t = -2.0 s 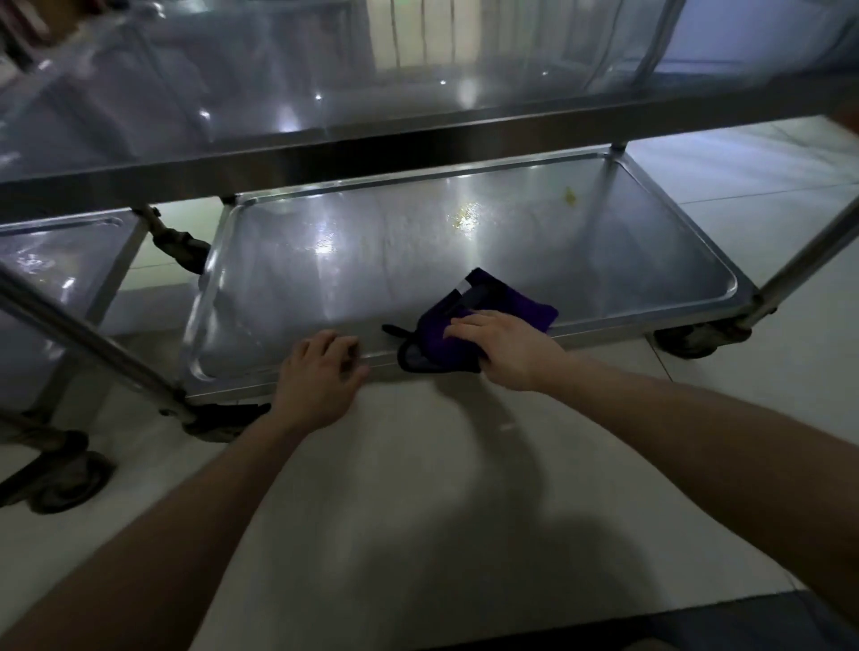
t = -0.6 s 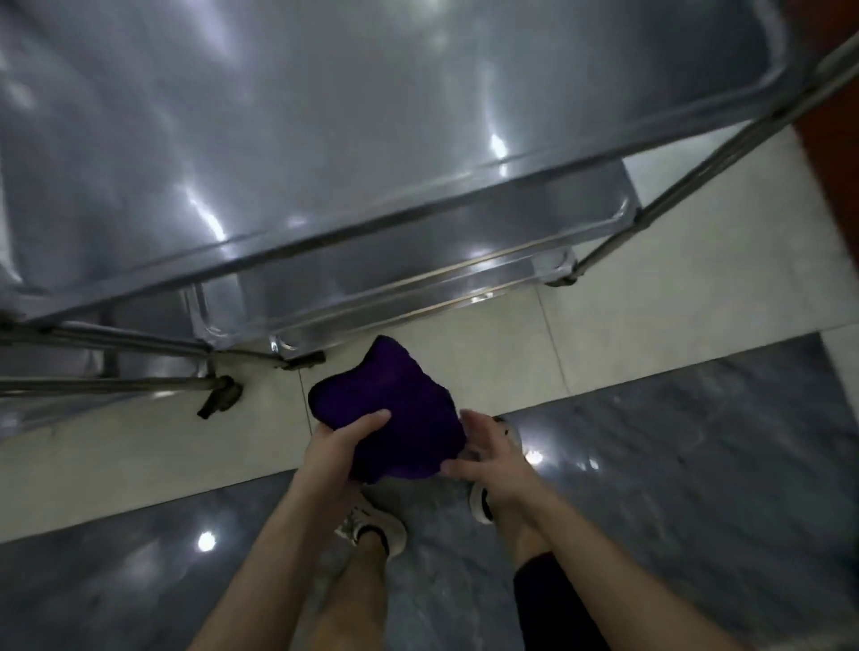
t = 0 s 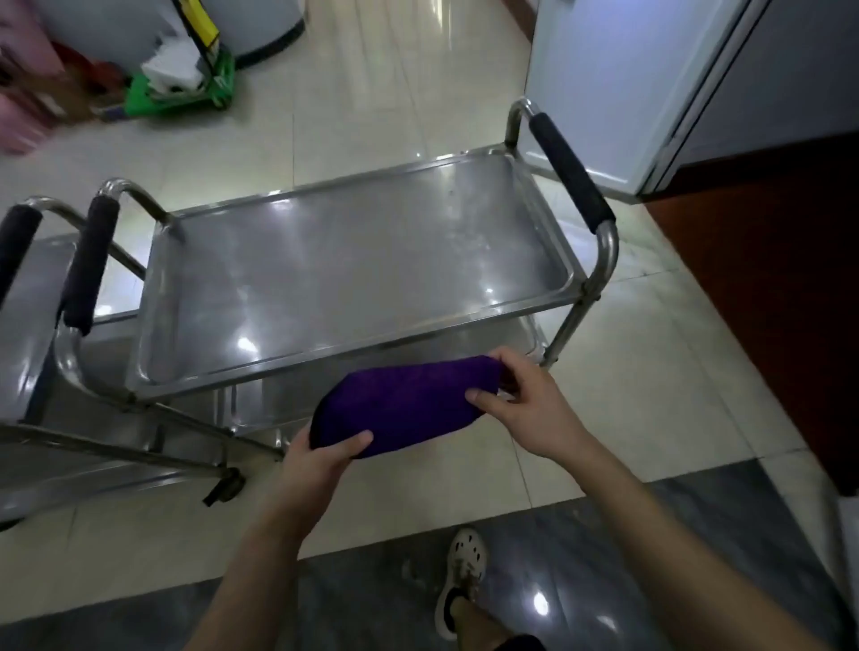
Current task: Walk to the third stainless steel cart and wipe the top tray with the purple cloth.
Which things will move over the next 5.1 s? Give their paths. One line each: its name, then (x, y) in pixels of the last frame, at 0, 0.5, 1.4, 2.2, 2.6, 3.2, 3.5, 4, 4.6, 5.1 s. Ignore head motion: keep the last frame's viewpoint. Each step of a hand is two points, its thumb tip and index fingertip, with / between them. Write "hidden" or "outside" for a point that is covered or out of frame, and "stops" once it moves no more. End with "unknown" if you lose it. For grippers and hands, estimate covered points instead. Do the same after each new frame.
purple cloth: (403, 403) (673, 433) (705, 134) (549, 27) (435, 48) (360, 124) (377, 138) (408, 205) (429, 289) (442, 298)
left hand: (376, 439)/(363, 404) (644, 487)/(597, 374) (667, 143)/(663, 141) (522, 75)/(516, 77) (433, 102)/(428, 107) (410, 136)/(411, 146) (423, 131)/(425, 143) (430, 210)/(427, 209) (446, 283)/(451, 291) (459, 277)/(471, 281)
right hand: (473, 392)/(475, 375) (691, 390)/(666, 378) (748, 95)/(736, 99) (548, 15)/(539, 20) (433, 35)/(427, 43) (347, 114)/(351, 120) (360, 133)/(368, 136) (391, 202)/(397, 199) (405, 296)/(409, 296) (427, 294)/(431, 306)

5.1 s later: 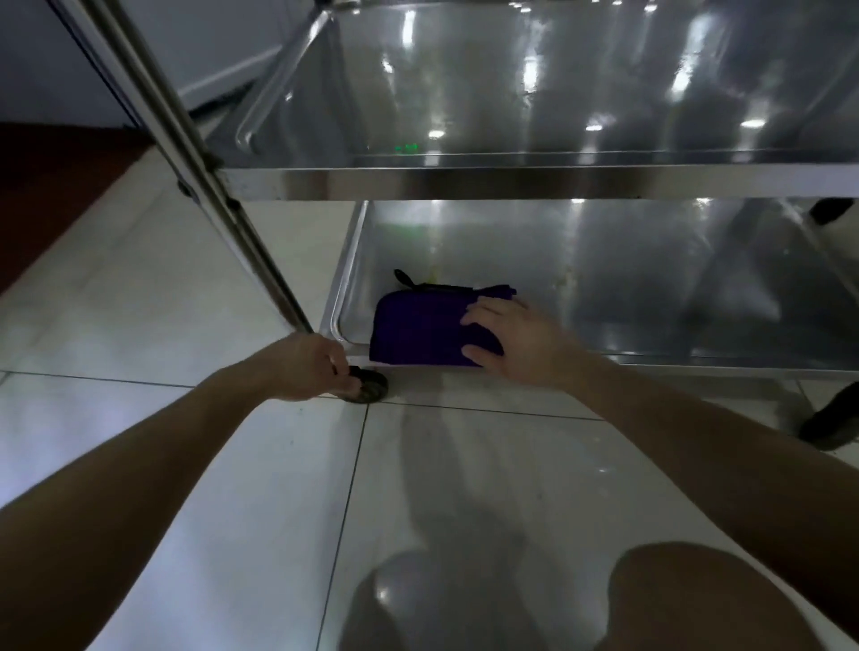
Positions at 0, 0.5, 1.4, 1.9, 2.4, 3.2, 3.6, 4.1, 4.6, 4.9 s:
purple cloth: (432, 325) (433, 324) (459, 235) (378, 293) (497, 291) (394, 257) (430, 269) (410, 293) (387, 320) (513, 288)
left hand: (361, 390)/(337, 385) (307, 271)/(307, 300) (296, 280)/(298, 303) (295, 285)/(295, 307) (301, 288)/(290, 308) (299, 289)/(294, 315) (301, 290)/(292, 313) (303, 290)/(296, 313) (296, 293)/(294, 310) (298, 277)/(293, 300)
right hand: (467, 352)/(466, 323) (420, 356)/(404, 317) (425, 243)/(442, 217) (345, 307)/(341, 283) (473, 298)/(469, 271) (366, 271)/(364, 249) (400, 281)/(398, 258) (390, 308)/(383, 279) (366, 339)/(350, 319) (484, 294)/(483, 268)

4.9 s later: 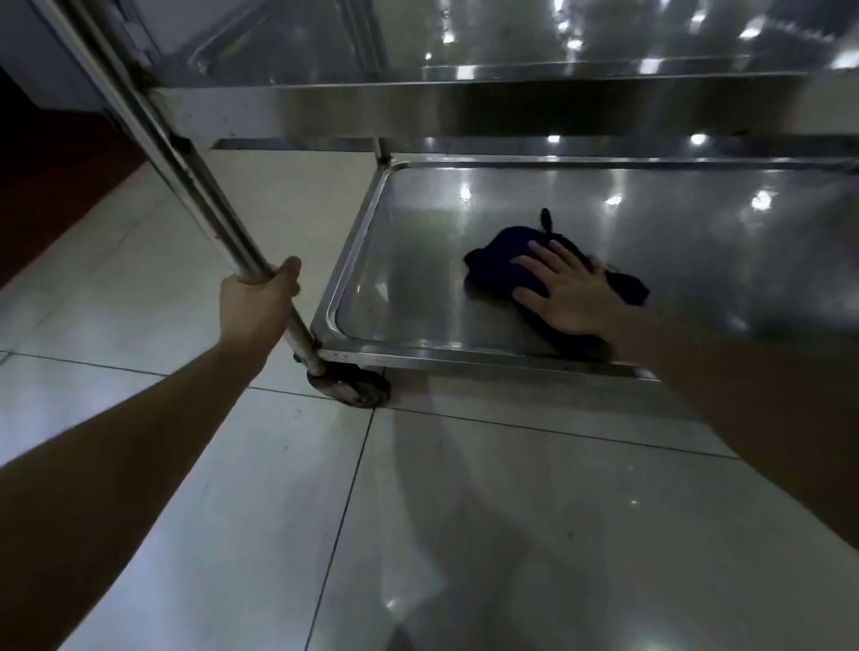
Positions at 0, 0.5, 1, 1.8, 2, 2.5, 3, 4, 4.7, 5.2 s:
purple cloth: (550, 282) (562, 290) (686, 291) (710, 266) (679, 290) (646, 318) (765, 343) (783, 298) (854, 330) (744, 234)
left hand: (296, 257)/(290, 284) (471, 309)/(456, 293) (474, 309)/(450, 282) (464, 306)/(440, 277) (463, 309)/(441, 282) (462, 310)/(440, 286) (621, 309)/(608, 273) (635, 318)/(610, 286) stops
right hand: (514, 288)/(515, 258) (528, 299)/(528, 269) (652, 288)/(655, 258) (672, 256)/(691, 236) (634, 283)/(652, 259) (611, 316)/(619, 285) (727, 337)/(728, 302) (758, 302)/(743, 269) (814, 331)/(810, 292) (702, 231)/(708, 209)

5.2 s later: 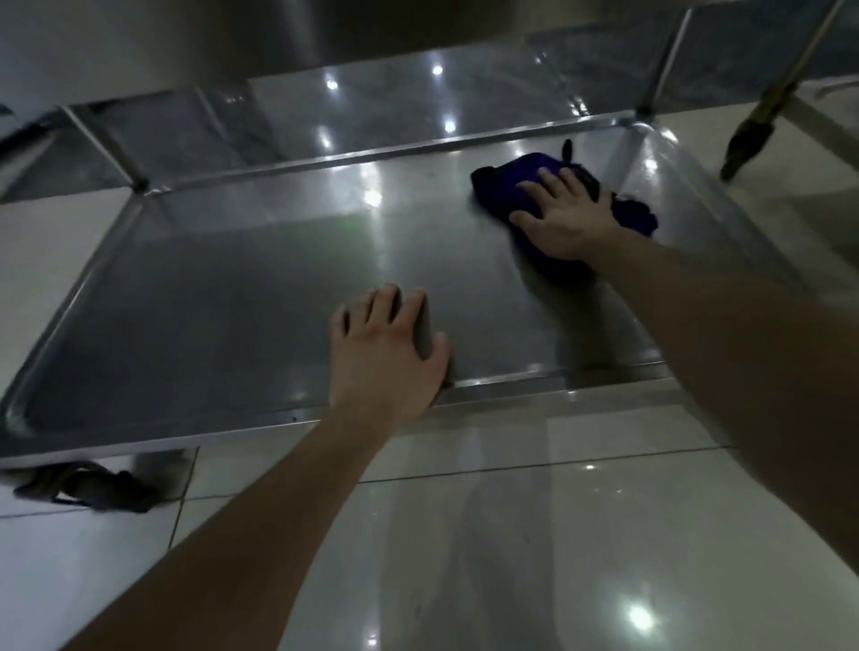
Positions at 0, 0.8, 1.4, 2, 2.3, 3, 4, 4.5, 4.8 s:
purple cloth: (557, 208) (499, 289) (347, 305) (329, 365) (253, 376) (140, 397) (538, 337) (240, 459) (197, 501)
left hand: (440, 333)/(419, 297) (253, 367)/(243, 340) (233, 352)/(231, 331) (47, 447)/(9, 442) outside outside (314, 407)/(321, 387) (115, 508)/(138, 446) (42, 538)/(74, 488)
right hand: (511, 213)/(523, 186) (464, 303)/(456, 266) (309, 323)/(305, 290) (281, 389)/(282, 346) (199, 401)/(201, 358) (109, 443)/(96, 394) (539, 353)/(519, 314) (181, 459)/(212, 407) (135, 495)/(158, 439)

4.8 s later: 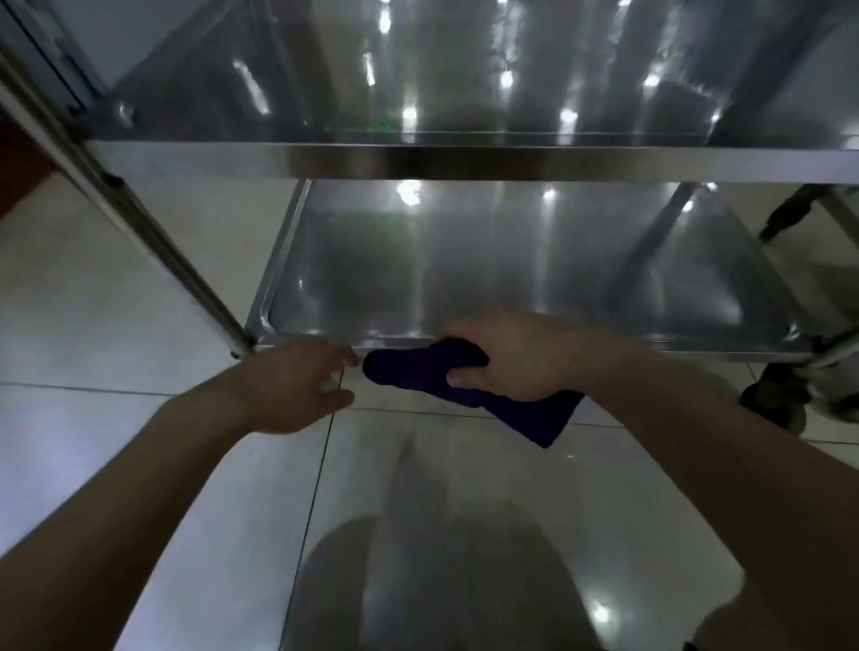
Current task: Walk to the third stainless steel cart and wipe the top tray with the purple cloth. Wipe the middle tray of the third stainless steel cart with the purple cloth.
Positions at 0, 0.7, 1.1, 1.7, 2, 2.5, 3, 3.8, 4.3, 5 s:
purple cloth: (467, 383) (492, 529) outside hidden hidden hidden hidden outside hidden outside
left hand: (356, 393)/(357, 371) (411, 532)/(423, 507) unknown
right hand: (444, 371)/(434, 348) (488, 518)/(488, 483) outside unknown

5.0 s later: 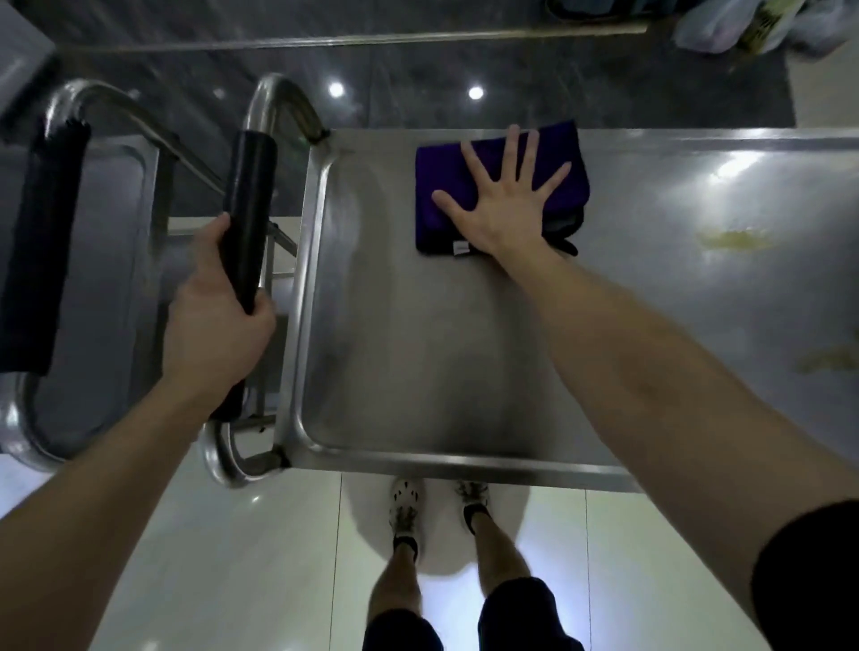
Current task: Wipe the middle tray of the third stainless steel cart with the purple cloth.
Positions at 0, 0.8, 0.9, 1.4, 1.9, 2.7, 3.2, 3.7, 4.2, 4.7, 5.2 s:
purple cloth: (499, 191) (372, 185) (362, 252) (355, 177) (343, 385) (528, 386) (562, 168) (506, 357) (644, 395) (846, 345) (690, 236)
left hand: (259, 293)/(220, 221) (260, 286)/(214, 208) (261, 285)/(215, 208) (257, 273)/(212, 195) (255, 267)/(215, 186) (414, 348)/(438, 224) (415, 334)/(436, 213) (412, 341)/(440, 222) (478, 333)/(508, 230) (548, 321)/(584, 241) (560, 358)/(589, 234)
right hand: (433, 194)/(468, 154) (316, 209)/(331, 164) (311, 279)/(319, 228) (308, 193)/(305, 146) (295, 407)/(308, 352) (478, 391)/(506, 331) (512, 152)/(557, 118) (455, 357)/(491, 303) (594, 377)/(639, 333) (795, 329)/(858, 290) (652, 236)/(682, 183)

